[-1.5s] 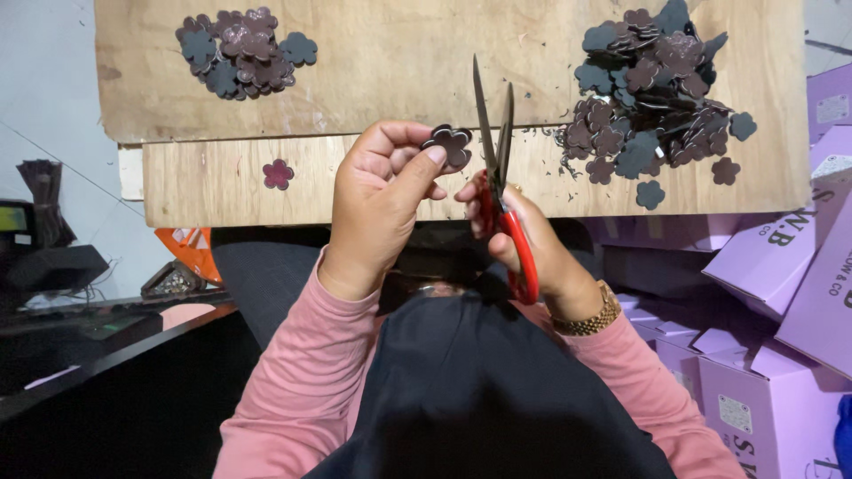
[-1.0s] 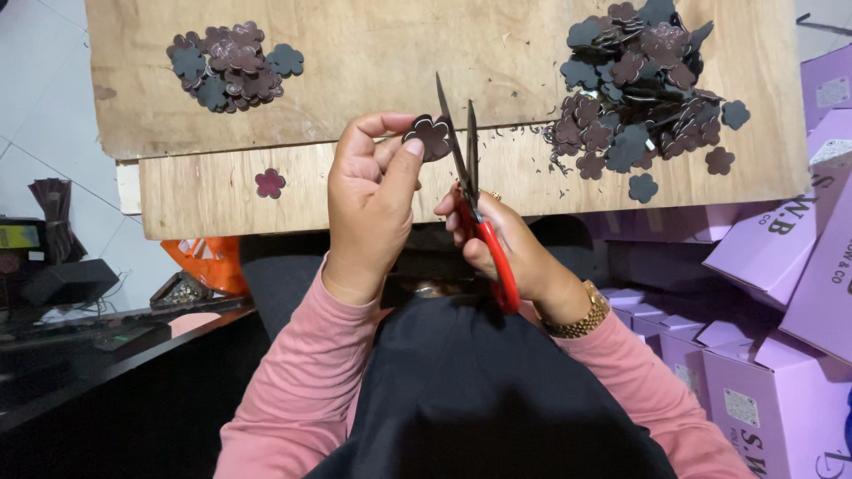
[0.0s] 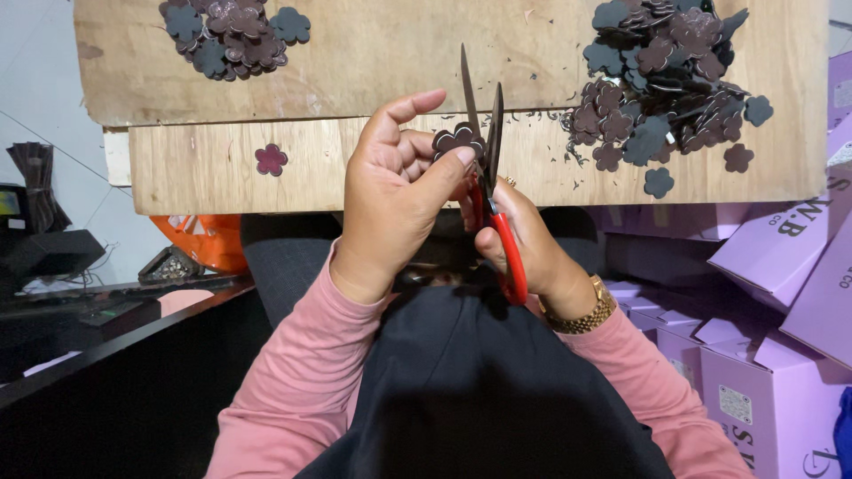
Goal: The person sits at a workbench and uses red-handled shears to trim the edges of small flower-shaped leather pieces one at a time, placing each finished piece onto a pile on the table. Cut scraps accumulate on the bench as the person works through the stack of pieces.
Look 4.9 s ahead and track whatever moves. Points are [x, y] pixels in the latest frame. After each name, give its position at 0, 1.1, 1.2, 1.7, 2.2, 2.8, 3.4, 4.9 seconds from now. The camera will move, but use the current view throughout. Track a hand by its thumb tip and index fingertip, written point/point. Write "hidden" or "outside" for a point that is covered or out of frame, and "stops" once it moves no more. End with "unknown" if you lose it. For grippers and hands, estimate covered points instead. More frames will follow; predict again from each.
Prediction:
left hand: [465, 155]/[442, 95] [459, 157]/[427, 100] [457, 157]/[426, 100] [454, 164]/[437, 111] [458, 146]/[460, 135] [468, 154]/[466, 148] [469, 155]/[467, 151] [450, 158]/[430, 110]
right hand: [486, 241]/[450, 182] [485, 235]/[460, 214] [484, 233]/[460, 215] [483, 233]/[463, 219] [486, 233]/[459, 195] [492, 240]/[454, 190] [491, 234]/[457, 198] [480, 239]/[466, 221]

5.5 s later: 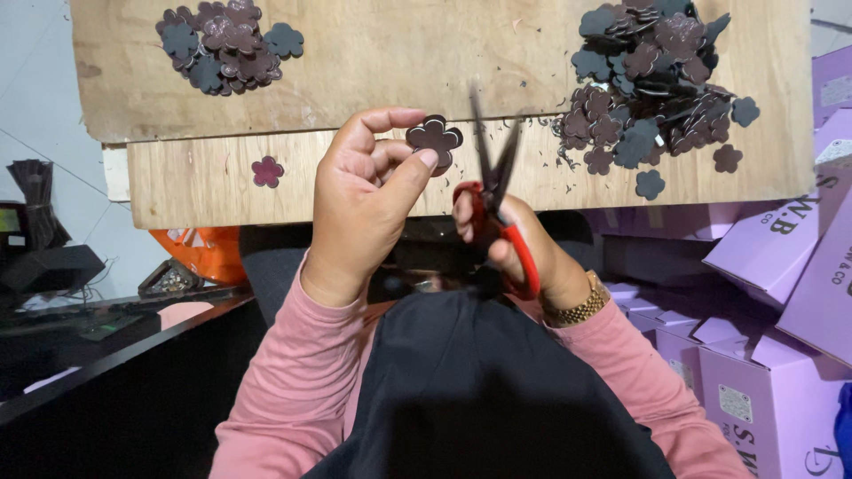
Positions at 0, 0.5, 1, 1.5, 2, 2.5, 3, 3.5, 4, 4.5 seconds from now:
red-handled shears: [491, 204] [516, 103] [477, 100] [438, 191] [440, 197] [444, 194] [446, 195] [445, 196] [442, 203] [441, 203]
brown leather flower piece: [434, 141] [433, 139] [373, 132] [385, 151] [417, 164] [426, 163] [423, 164] [415, 163] [398, 168] [387, 158]
left hand: [431, 157]/[421, 114] [373, 148]/[393, 106] [368, 144]/[370, 124] [375, 155]/[364, 149] [409, 163]/[395, 159] [419, 166]/[403, 162] [419, 165]/[403, 158] [411, 164]/[394, 154] [399, 165]/[387, 150] [395, 160]/[375, 130]
right hand: [497, 249]/[459, 214] [452, 144]/[465, 123] [415, 153]/[429, 122] [406, 248]/[398, 183] [416, 245]/[406, 189] [431, 234]/[407, 184] [433, 231]/[424, 220] [434, 231]/[435, 225] [430, 237]/[438, 230] [428, 236]/[437, 231]

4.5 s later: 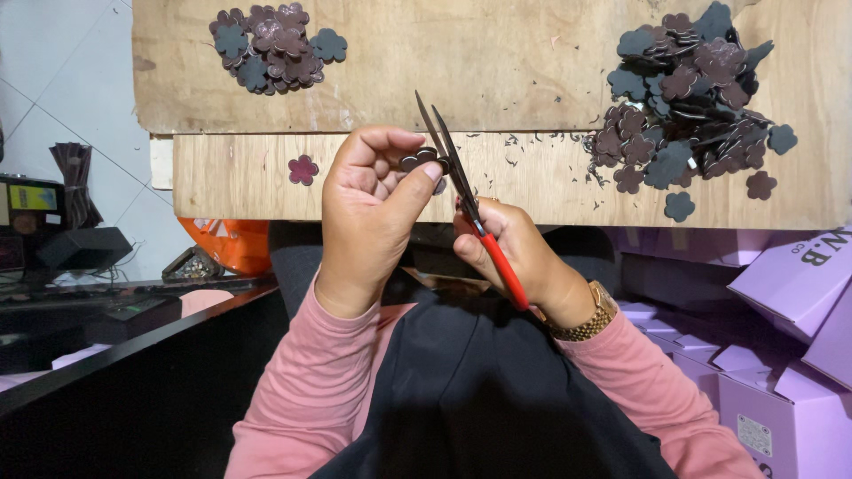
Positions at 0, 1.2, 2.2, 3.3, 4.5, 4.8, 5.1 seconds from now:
red-handled shears: [471, 213] [473, 216] [478, 218] [477, 221] [577, 173] [566, 170] [564, 172]
brown leather flower piece: [425, 166] [424, 154] [443, 170] [433, 169] [470, 188] [463, 180] [471, 197]
left hand: [432, 169]/[415, 139] [424, 157]/[391, 119] [447, 177]/[408, 130] [432, 174]/[391, 117] [465, 188]/[468, 170] [457, 181]/[453, 163] [466, 198]/[470, 173]
right hand: [458, 244]/[464, 240] [458, 247]/[464, 242] [478, 258]/[457, 233] [474, 260]/[458, 238] [510, 194]/[517, 185] [502, 193]/[511, 184] [494, 196]/[510, 180]

